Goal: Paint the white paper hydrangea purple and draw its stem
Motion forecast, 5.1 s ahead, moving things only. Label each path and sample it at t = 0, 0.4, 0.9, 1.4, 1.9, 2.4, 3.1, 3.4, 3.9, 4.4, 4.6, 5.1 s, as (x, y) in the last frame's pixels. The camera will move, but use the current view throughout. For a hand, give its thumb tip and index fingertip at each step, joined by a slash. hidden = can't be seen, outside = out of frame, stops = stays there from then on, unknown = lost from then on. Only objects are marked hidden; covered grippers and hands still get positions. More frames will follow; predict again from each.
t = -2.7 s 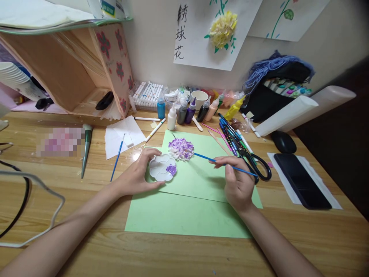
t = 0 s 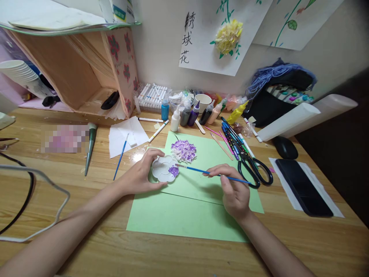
blue paintbrush: (214, 174) (216, 170) (208, 170) (218, 168) (212, 169) (211, 168) (219, 160) (225, 158) (219, 156) (221, 157) (218, 159) (219, 160)
right hand: (220, 175)/(210, 176) (219, 172)/(210, 170) (213, 174)/(205, 174) (219, 170)/(211, 170) (216, 170)/(207, 171) (215, 171)/(207, 170) (224, 162)/(213, 161) (230, 158)/(220, 158) (227, 158)/(218, 158) (230, 158)/(221, 158) (226, 160)/(216, 159) (227, 162)/(217, 161)

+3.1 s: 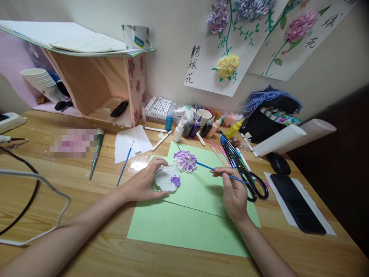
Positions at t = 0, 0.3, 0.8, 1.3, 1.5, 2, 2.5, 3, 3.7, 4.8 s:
blue paintbrush: (219, 172) (225, 169) (219, 168) (221, 169) (218, 170) (219, 171) (220, 172) (206, 192) (207, 191) (200, 161)
right hand: (223, 174)/(214, 172) (229, 170)/(220, 169) (227, 170)/(218, 169) (230, 170)/(221, 170) (225, 172)/(217, 171) (227, 173)/(217, 172) (227, 174)/(217, 173) (212, 195)/(201, 196) (216, 193)/(205, 194) (201, 161)/(196, 165)

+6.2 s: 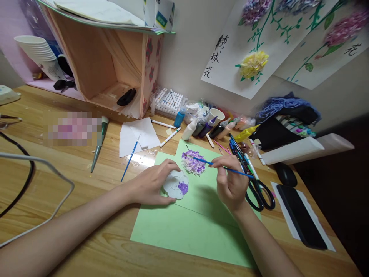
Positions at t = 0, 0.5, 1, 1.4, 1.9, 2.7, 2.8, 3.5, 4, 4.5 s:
blue paintbrush: (219, 165) (208, 165) (228, 172) (218, 176) (212, 163) (211, 163) (214, 163) (220, 172) (214, 171) (213, 176)
white flower-shaped paint dish: (176, 185) (176, 185) (176, 179) (175, 176) (175, 178) (175, 178) (175, 178) (176, 177) (176, 181) (176, 181)
left hand: (174, 199)/(181, 173) (174, 199)/(181, 172) (175, 193)/(179, 166) (177, 190)/(178, 163) (176, 194)/(179, 166) (175, 194)/(179, 167) (175, 194)/(178, 167) (177, 192)/(179, 164) (175, 196)/(179, 169) (176, 196)/(180, 169)
right hand: (218, 166)/(212, 168) (210, 165)/(204, 170) (232, 170)/(220, 175) (221, 175)/(212, 183) (213, 163)/(206, 167) (215, 162)/(206, 165) (216, 162)/(207, 165) (224, 168)/(215, 177) (215, 169)/(209, 173) (213, 176)/(206, 181)

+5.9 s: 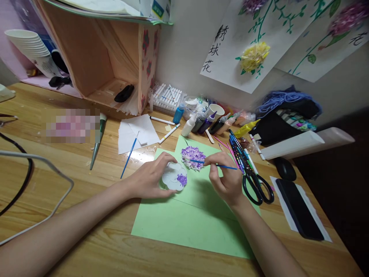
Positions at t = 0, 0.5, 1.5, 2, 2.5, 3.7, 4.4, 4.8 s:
blue paintbrush: (210, 164) (217, 162) (216, 170) (212, 163) (215, 166) (217, 171) (221, 163) (218, 161)
right hand: (213, 165)/(205, 167) (217, 162)/(210, 165) (220, 166)/(213, 175) (214, 163)/(207, 165) (214, 166)/(207, 169) (220, 167)/(213, 176) (223, 161)/(214, 165) (222, 161)/(214, 164)

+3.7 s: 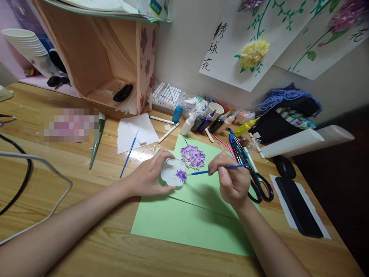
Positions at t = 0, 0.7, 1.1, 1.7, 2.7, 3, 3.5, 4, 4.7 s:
blue paintbrush: (216, 169) (220, 161) (217, 159) (218, 170) (206, 161) (205, 160) (212, 161) (206, 164) (206, 164)
right hand: (219, 166)/(212, 174) (222, 160)/(213, 163) (221, 159)/(213, 163) (219, 167)/(212, 176) (207, 160)/(200, 165) (207, 160)/(201, 164) (212, 160)/(205, 164) (205, 163)/(199, 166) (206, 163)/(198, 167)

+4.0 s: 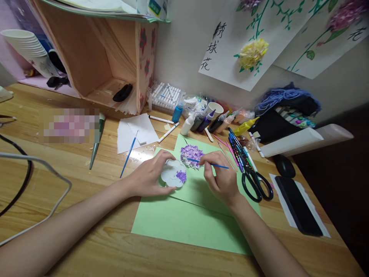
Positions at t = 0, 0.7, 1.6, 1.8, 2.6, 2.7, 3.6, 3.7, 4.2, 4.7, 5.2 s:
blue paintbrush: (205, 163) (205, 163) (203, 162) (207, 161) (204, 160) (206, 160) (223, 185) (221, 190) (231, 186) (230, 176) (230, 177)
right hand: (205, 162)/(199, 166) (205, 163)/(198, 166) (204, 162)/(197, 164) (206, 160)/(199, 164) (205, 160)/(199, 163) (207, 160)/(200, 164) (231, 187)/(222, 186) (226, 193)/(217, 192) (236, 191)/(225, 186) (235, 181)/(226, 176) (235, 181)/(224, 176)

